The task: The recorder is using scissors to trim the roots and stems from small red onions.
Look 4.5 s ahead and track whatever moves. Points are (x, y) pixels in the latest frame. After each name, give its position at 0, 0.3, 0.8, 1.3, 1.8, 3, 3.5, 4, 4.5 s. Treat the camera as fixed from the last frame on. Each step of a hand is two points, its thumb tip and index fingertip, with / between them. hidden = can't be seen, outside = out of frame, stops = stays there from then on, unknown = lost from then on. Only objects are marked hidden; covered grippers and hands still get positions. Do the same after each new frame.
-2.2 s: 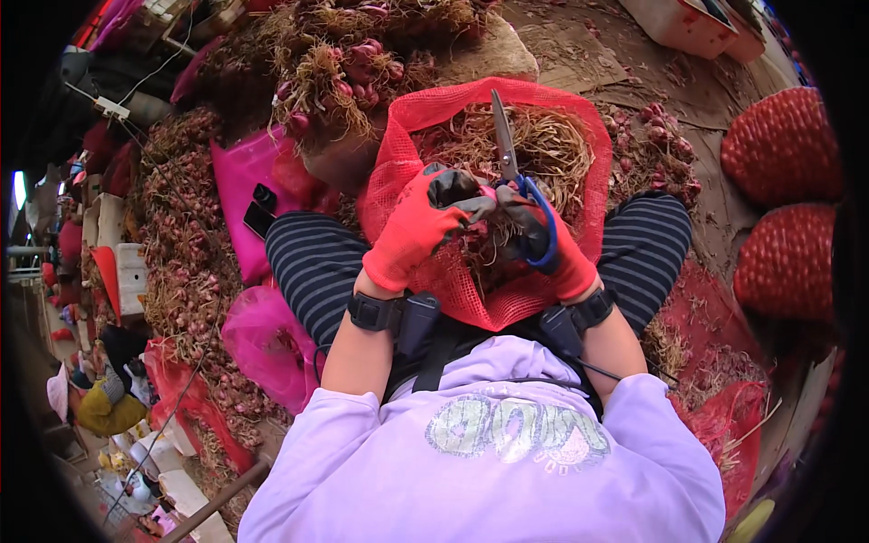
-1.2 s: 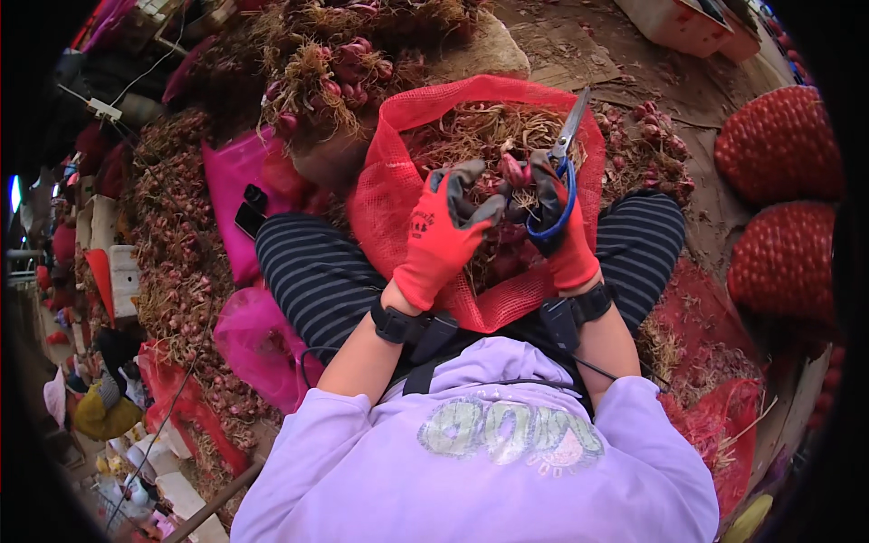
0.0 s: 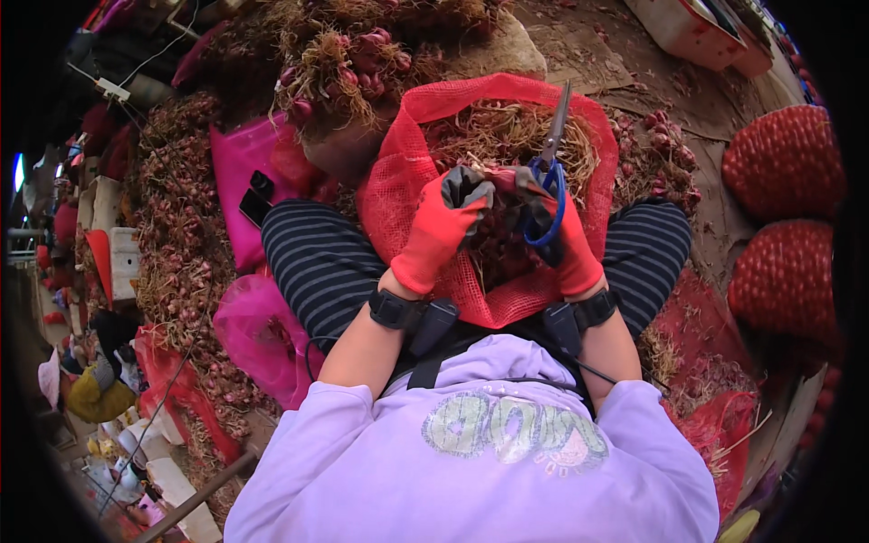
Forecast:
blue-handled scissors: (547, 163) (550, 161) (519, 177) (521, 171) (522, 175) (586, 160) (535, 171) (547, 224) (537, 232)
small red onions: (501, 181) (502, 184) (500, 215) (509, 208) (501, 194) (454, 179) (497, 176) (460, 174) (476, 208)
left hand: (485, 194)/(486, 186) (478, 197)/(479, 175) (476, 191)/(483, 165) (499, 215)/(506, 196) (489, 206)/(489, 172) (446, 163)/(461, 158) (484, 203)/(485, 180) (451, 179)/(457, 167) (475, 216)/(480, 204)
right hand: (530, 197)/(517, 184) (521, 193)/(513, 186) (514, 217)/(502, 195) (508, 224)/(514, 189) (519, 208)/(509, 192) (560, 171)/(545, 159) (511, 196)/(514, 180) (534, 250)/(547, 238) (530, 259)/(550, 244)

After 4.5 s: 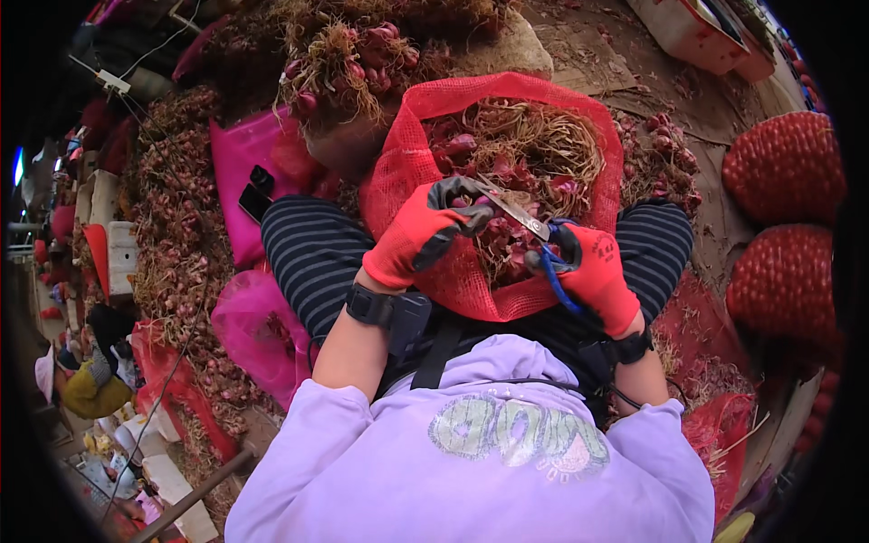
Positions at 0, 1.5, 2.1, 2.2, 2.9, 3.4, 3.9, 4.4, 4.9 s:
blue-handled scissors: (542, 231) (546, 228) (509, 180) (529, 188) (538, 139) (546, 174) (540, 169) (551, 229) (539, 199)
small red onions: (482, 206) (483, 182) (465, 199) (491, 194) (495, 191) (498, 188) (499, 209) (451, 178) (495, 218)
left hand: (481, 214)/(486, 202) (487, 200)/(474, 171) (465, 201)/(466, 166) (463, 205)/(473, 176) (442, 197)/(451, 174) (478, 208)/(485, 172) (486, 219)/(495, 201) (433, 178)/(453, 176) (487, 218)/(493, 209)
right hand: (534, 258)/(555, 244) (537, 245)/(552, 247) (500, 214)/(494, 193) (516, 201)/(507, 181) (509, 170)/(499, 153) (511, 206)/(507, 195) (512, 205)/(503, 195) (540, 244)/(552, 218) (513, 220)/(514, 210)

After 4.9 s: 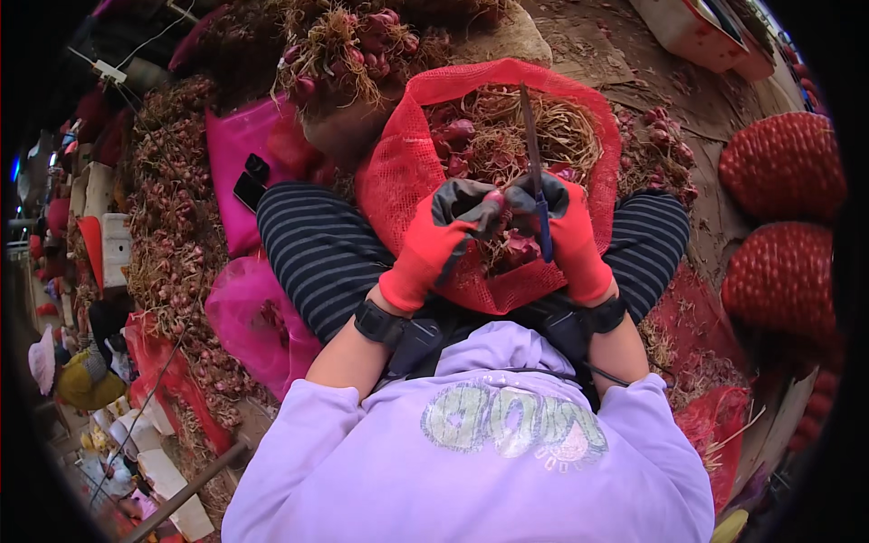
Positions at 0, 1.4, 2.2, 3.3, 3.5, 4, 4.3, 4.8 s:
blue-handled scissors: (538, 185) (545, 174) (518, 148) (372, 83) (432, 87) (507, 136) (534, 135) (508, 168)
small red onions: (493, 202) (399, 211) hidden hidden hidden hidden hidden hidden
red onion cluster with roots: (303, 88) (303, 88) (307, 86) (294, 91) (305, 98) (472, 148) (481, 167) (484, 170)
left hand: (485, 202)/(491, 194) (391, 212)/(395, 198) (315, 95)/(298, 85) (300, 98)/(301, 86) (320, 121)/(315, 88) (472, 167)/(478, 136) (468, 173)/(476, 149) (469, 176)/(483, 155)
right hand: (511, 204)/(512, 195) (532, 203)/(532, 194) (508, 180)/(521, 162) (369, 93)/(377, 110) (426, 109)/(425, 112) (495, 159)/(494, 152) (513, 158)/(507, 147) (502, 187)/(506, 174)

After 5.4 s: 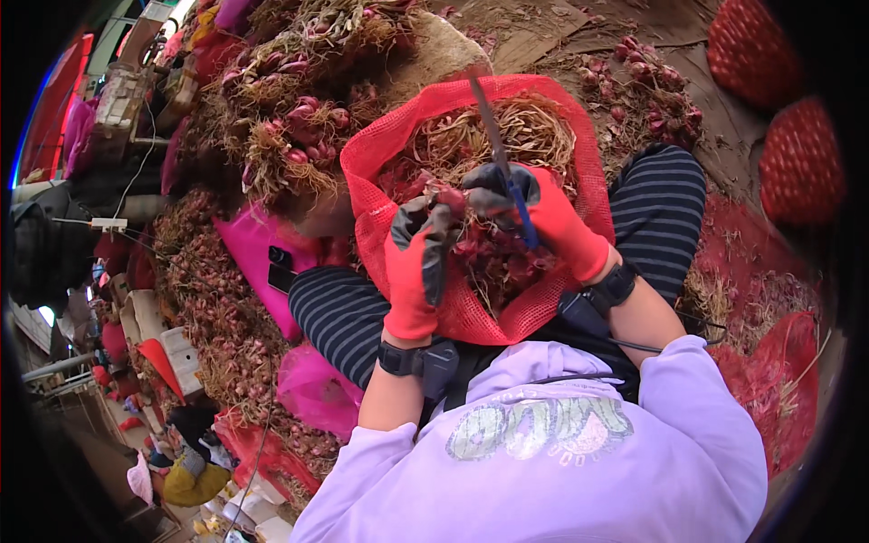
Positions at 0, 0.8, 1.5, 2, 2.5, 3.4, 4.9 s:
blue-handled scissors: (504, 168) (513, 169) (487, 170) (487, 169) (492, 173) (527, 140) (495, 219)
red onion cluster with roots: (449, 204) (438, 201) (446, 211) (448, 210) (466, 215) (477, 193) (392, 211)
left hand: (438, 214)/(434, 193) (444, 218)/(435, 201) (451, 224)/(433, 194) (432, 215)/(447, 210) (455, 225)/(457, 198) (470, 243)/(468, 221) (380, 205)/(391, 193)
right hand: (485, 208)/(476, 190) (491, 216)/(484, 213) (483, 205)/(473, 203) (472, 203)/(463, 191) (478, 199)/(471, 190) (505, 165)/(489, 169) (504, 249)/(516, 216)

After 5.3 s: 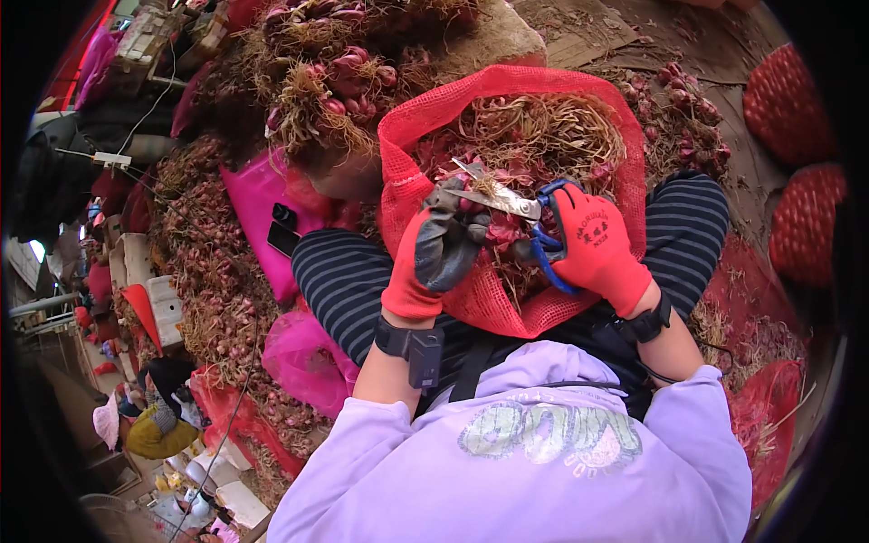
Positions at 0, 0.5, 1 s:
blue-handled scissors: (527, 209) (550, 204) (546, 216)
red onion cluster with roots: (470, 191) (464, 177) (451, 189)
left hand: (446, 199)/(460, 176) (428, 182)/(445, 158) (439, 192)/(447, 161)
right hand: (538, 243)/(556, 202) (540, 237)/(557, 216) (558, 239)/(572, 216)

